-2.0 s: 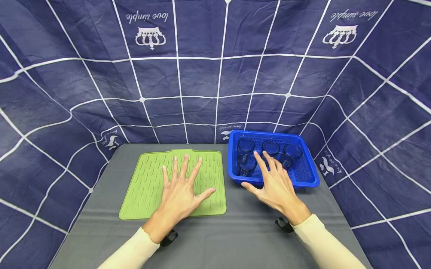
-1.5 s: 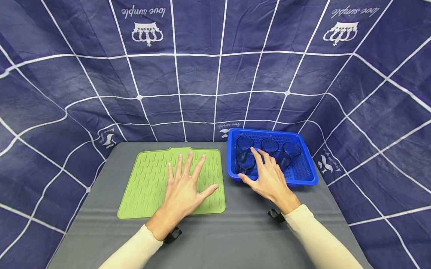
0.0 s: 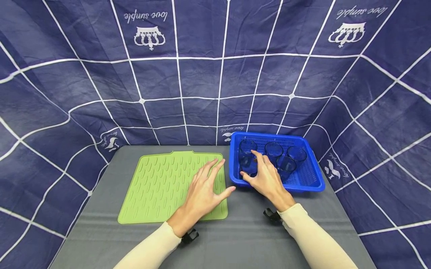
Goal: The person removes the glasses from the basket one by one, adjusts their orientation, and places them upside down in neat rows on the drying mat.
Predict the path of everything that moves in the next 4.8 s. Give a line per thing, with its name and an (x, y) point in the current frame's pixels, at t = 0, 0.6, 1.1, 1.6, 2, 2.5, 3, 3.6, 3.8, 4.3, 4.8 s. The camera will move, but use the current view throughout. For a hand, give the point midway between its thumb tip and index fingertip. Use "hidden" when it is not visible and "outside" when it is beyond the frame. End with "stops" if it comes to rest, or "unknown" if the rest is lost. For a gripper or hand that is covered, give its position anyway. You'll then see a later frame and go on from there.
blue tinted drinking glass: (248, 167) (250, 165) (251, 160) (252, 160) (250, 162) (246, 165) (240, 168) (234, 170) (233, 172) (226, 175) (221, 177)
left hand: (227, 176) (232, 173) (236, 171) (239, 169) (240, 168) (240, 170) (236, 172) (230, 175) (227, 176) (220, 179) (213, 179)
right hand: (245, 162) (248, 159) (250, 156) (252, 155) (254, 156) (254, 159) (251, 161) (248, 164) (247, 165) (241, 171) (234, 174)

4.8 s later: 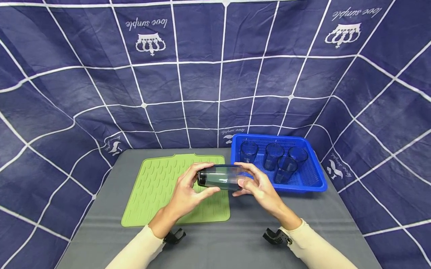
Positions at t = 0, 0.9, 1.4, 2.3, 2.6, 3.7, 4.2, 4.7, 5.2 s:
blue tinted drinking glass: (221, 177) (207, 171) (196, 166) (169, 157) (164, 154) (152, 161) stops
left hand: (213, 180) (198, 172) (186, 164) (160, 151) (156, 149) (147, 153) (148, 155) stops
right hand: (234, 174) (228, 169) (236, 157) (242, 147) (246, 146) (246, 145) (244, 146) stops

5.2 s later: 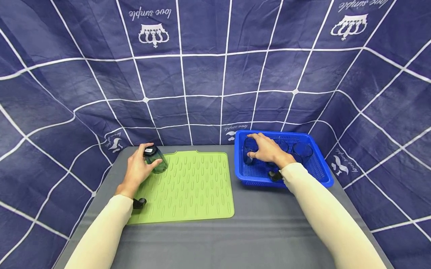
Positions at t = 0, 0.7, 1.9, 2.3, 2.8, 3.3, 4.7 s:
right hand: (246, 145) (246, 145) (246, 146) (248, 145) (250, 146) (253, 148) (251, 154)

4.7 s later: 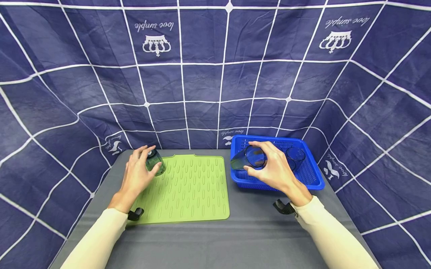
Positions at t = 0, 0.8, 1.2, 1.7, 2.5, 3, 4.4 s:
blue tinted drinking glass: (248, 158) (238, 166) (237, 167) (232, 170) (226, 171) (224, 169) (218, 166)
left hand: (152, 156) (165, 158) (176, 160) (182, 163) (196, 168) (205, 165) (209, 165)
right hand: (246, 156) (237, 164) (236, 166) (234, 169) (232, 170) (234, 167) (232, 164)

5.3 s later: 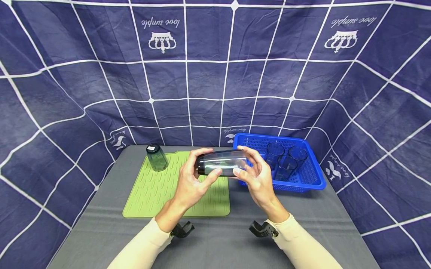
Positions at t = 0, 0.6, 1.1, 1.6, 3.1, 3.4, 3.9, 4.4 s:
blue tinted drinking glass: (221, 163) (212, 161) (202, 160) (196, 160) (187, 158) (185, 157) stops
left hand: (213, 161) (204, 160) (194, 158) (186, 157) (179, 153) (178, 152) (180, 149) (182, 147)
right hand: (235, 160) (241, 156) (244, 155) (250, 155) (270, 157) (273, 159) (281, 158) (286, 160)

